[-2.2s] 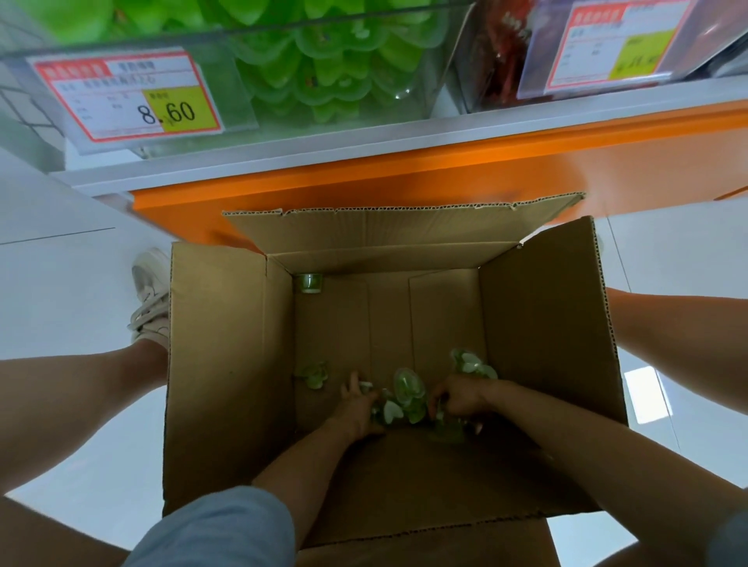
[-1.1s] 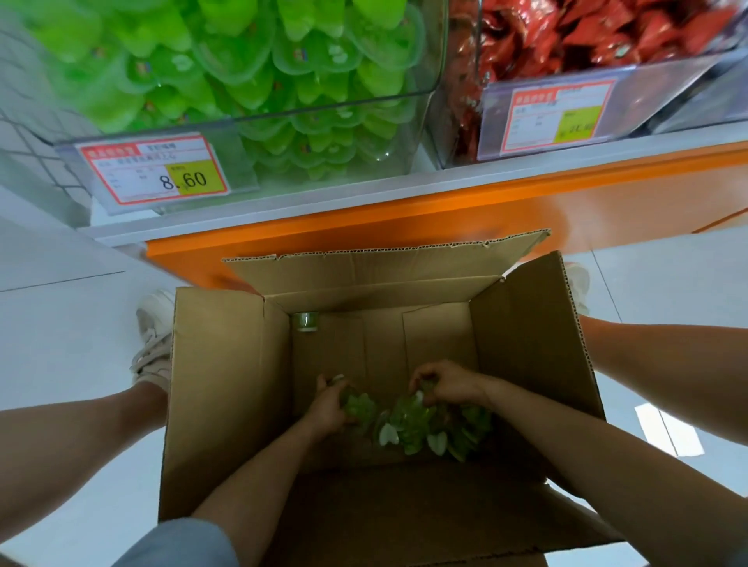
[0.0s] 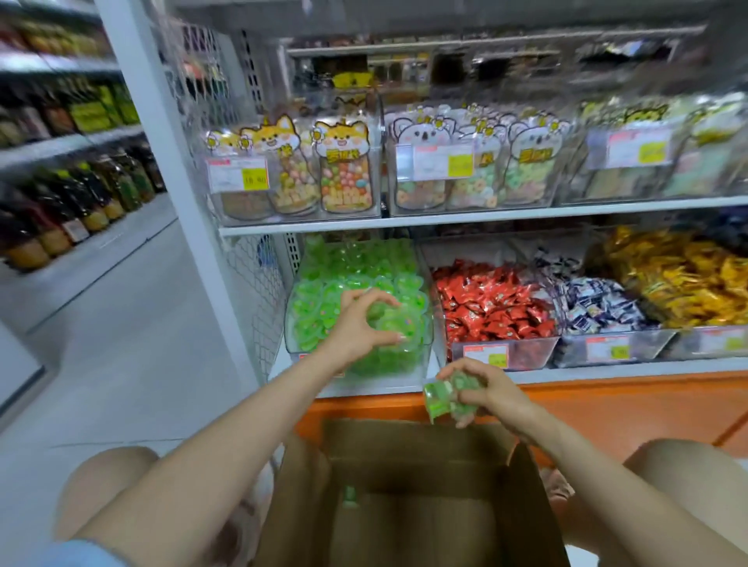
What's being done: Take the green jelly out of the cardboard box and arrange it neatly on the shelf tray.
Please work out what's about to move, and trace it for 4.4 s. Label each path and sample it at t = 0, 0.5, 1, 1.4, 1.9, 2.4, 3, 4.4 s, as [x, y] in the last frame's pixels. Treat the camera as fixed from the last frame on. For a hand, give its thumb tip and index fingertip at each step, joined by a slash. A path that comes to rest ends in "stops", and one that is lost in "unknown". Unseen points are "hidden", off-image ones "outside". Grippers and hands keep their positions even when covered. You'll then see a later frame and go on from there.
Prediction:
bunch of green jelly cups: [394, 320] [394, 262] [381, 272] [381, 270] [381, 270] [381, 270] hidden hidden
green jelly cup: [437, 400] [431, 413] [422, 407] [402, 363] [339, 302] [297, 280] [283, 273] [304, 267]
green jelly cup: [464, 395] [459, 402] [450, 396] [429, 360] [387, 299] [374, 299] [355, 277] [354, 282]
left hand: [402, 341]/[397, 308] [403, 266]/[382, 253] [391, 262]/[359, 265] [373, 292]/[373, 281] [343, 304]/[341, 287] [292, 277]/[290, 262] [308, 280]/[294, 264] [319, 274]/[298, 258]
right hand: [453, 402]/[441, 383] [443, 417]/[436, 396] [433, 409]/[424, 390] [411, 368]/[408, 348] [368, 309]/[370, 294] [358, 315]/[365, 279] [347, 298]/[351, 269] [352, 291]/[345, 268]

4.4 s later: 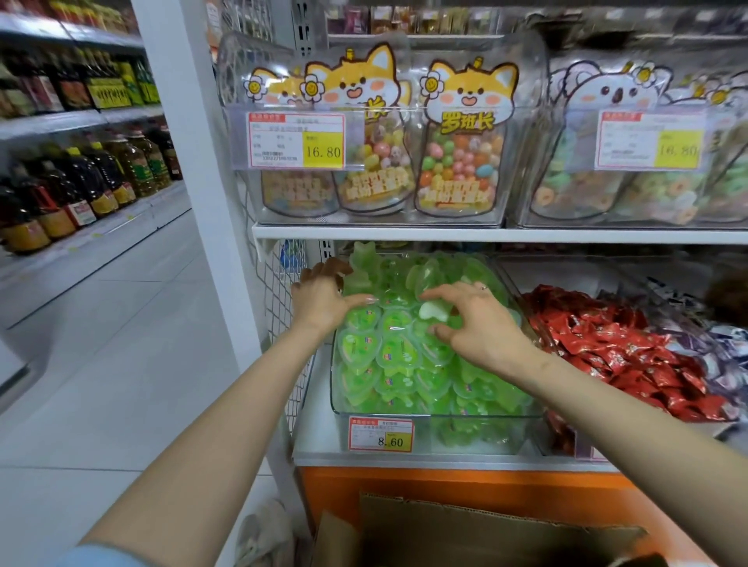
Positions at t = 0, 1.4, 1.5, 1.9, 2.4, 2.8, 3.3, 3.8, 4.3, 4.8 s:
green jelly cup: [435, 316] [421, 318] [410, 304] [377, 303] [366, 290] stops
green jelly cup: hidden hidden hidden [468, 307] [468, 307] [468, 307] [468, 307] [425, 305] [426, 290] [399, 255]
left hand: [374, 296]/[345, 271] [352, 297]/[344, 280] [349, 310]/[343, 291] [370, 321]/[362, 292] [378, 302]/[349, 280] [379, 297]/[351, 277] [350, 298]/[336, 276] [373, 309]/[370, 286] [357, 303]/[350, 284] [392, 297]/[352, 282]
right hand: [427, 328]/[418, 293] [402, 337]/[404, 299] [383, 312]/[409, 289] [371, 315]/[379, 282] [398, 290]/[402, 259] [434, 294]/[425, 256] [418, 297]/[404, 262] [462, 320]/[422, 293] [407, 301]/[425, 276] [395, 260]/[404, 231]

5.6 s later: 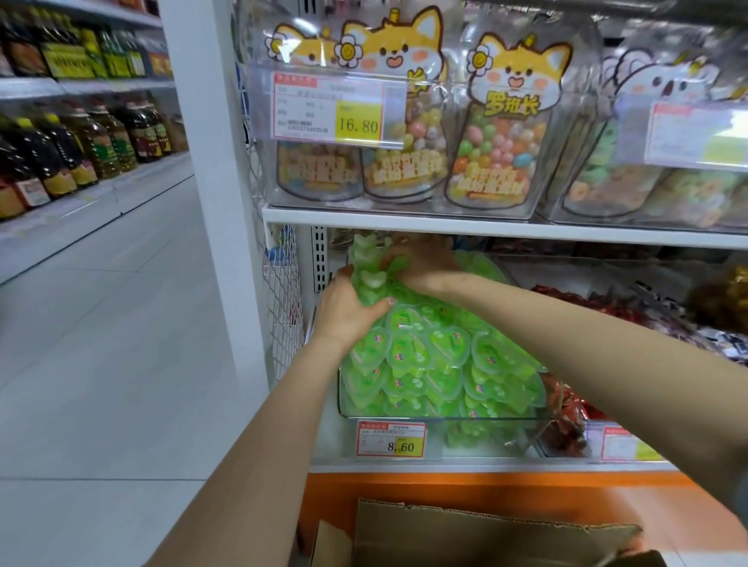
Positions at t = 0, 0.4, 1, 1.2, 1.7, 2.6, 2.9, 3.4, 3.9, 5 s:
green jelly cup: hidden hidden [482, 302] [478, 302] [443, 288] [422, 299] [408, 288] [414, 292] stops
left hand: [395, 297]/[357, 275] [382, 291]/[361, 281] [482, 308]/[454, 276] [493, 312]/[461, 279] [454, 298]/[430, 270] [411, 297]/[400, 275] [353, 279]/[349, 265] [470, 549]/[477, 523] outside outside
right hand: [392, 271]/[377, 264] [401, 266]/[389, 250] [482, 272]/[486, 271] [492, 266]/[488, 260] [478, 282]/[473, 250] [418, 317]/[415, 283] [402, 301]/[406, 271] [528, 545]/[506, 525] outside outside

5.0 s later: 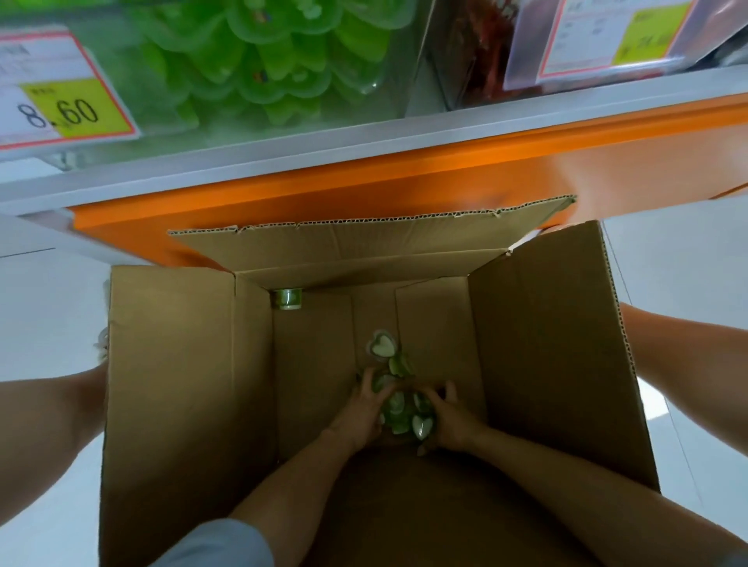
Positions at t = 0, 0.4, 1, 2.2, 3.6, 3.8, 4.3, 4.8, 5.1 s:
handful of green jelly cups: [392, 400] [392, 388] [391, 378] [271, 317] hidden hidden hidden hidden hidden
handful of green jelly cups: [422, 419] [417, 407] [420, 398] [504, 262] hidden hidden hidden hidden hidden
left hand: [374, 419]/[405, 375] [394, 420]/[401, 363] [390, 412]/[407, 361] [318, 366]/[326, 233] unknown
right hand: [419, 450]/[413, 384] [417, 411]/[410, 366] [420, 422]/[409, 379] [481, 300]/[441, 204] unknown

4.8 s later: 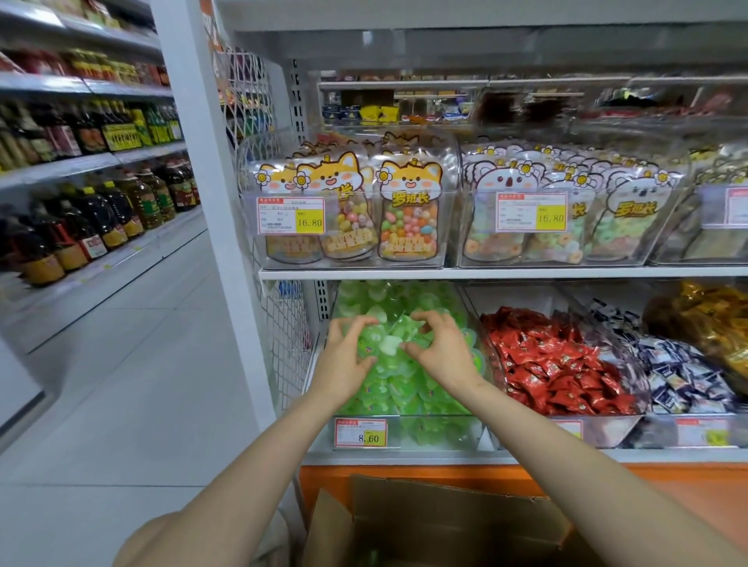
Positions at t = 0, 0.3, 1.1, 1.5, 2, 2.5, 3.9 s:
handful of green jelly cups: [372, 336] [370, 330] [351, 330] stops
green jelly cup: [372, 559] [372, 559] [372, 559] outside outside outside [453, 446]
green jelly cup: outside outside outside outside outside outside [488, 438]
green jelly cup: outside outside outside outside outside outside [524, 473]
left hand: [375, 357]/[377, 322] [373, 351]/[366, 302] [414, 497]/[420, 475] outside/[385, 553] outside outside [488, 466]/[483, 433]
right hand: [400, 346]/[412, 316] [388, 347]/[405, 312] [456, 503]/[441, 485] outside outside outside [513, 494]/[496, 455]

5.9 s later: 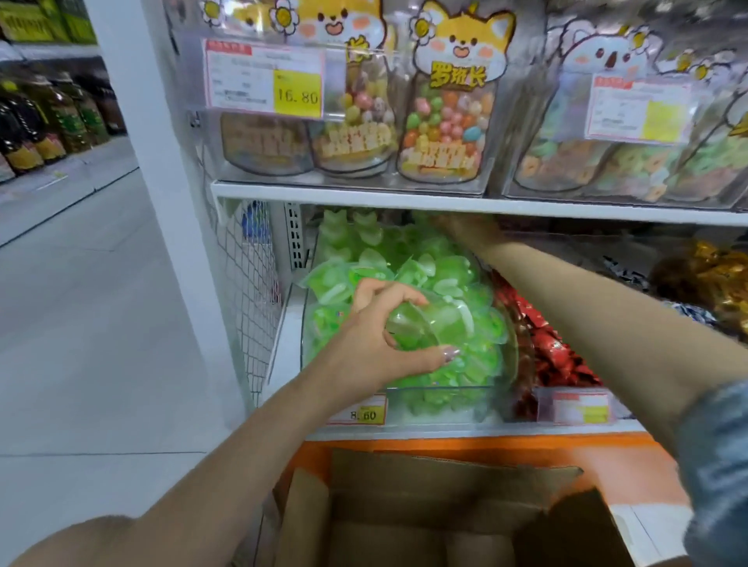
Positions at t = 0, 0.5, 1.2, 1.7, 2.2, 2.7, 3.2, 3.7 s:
green jelly cup: [409, 326] [405, 325] [424, 335] [438, 339] [436, 341] [436, 316] [431, 318] [415, 317]
green jelly cup: [450, 320] [442, 323] [464, 333] [489, 339] [492, 340] [486, 236] [428, 223] [426, 226]
left hand: [467, 355]/[440, 310] [462, 352]/[438, 306] [485, 358]/[450, 322] [486, 349]/[463, 328] [472, 338]/[467, 338] [463, 338]/[454, 262] [464, 346]/[449, 280] [454, 343]/[434, 279]

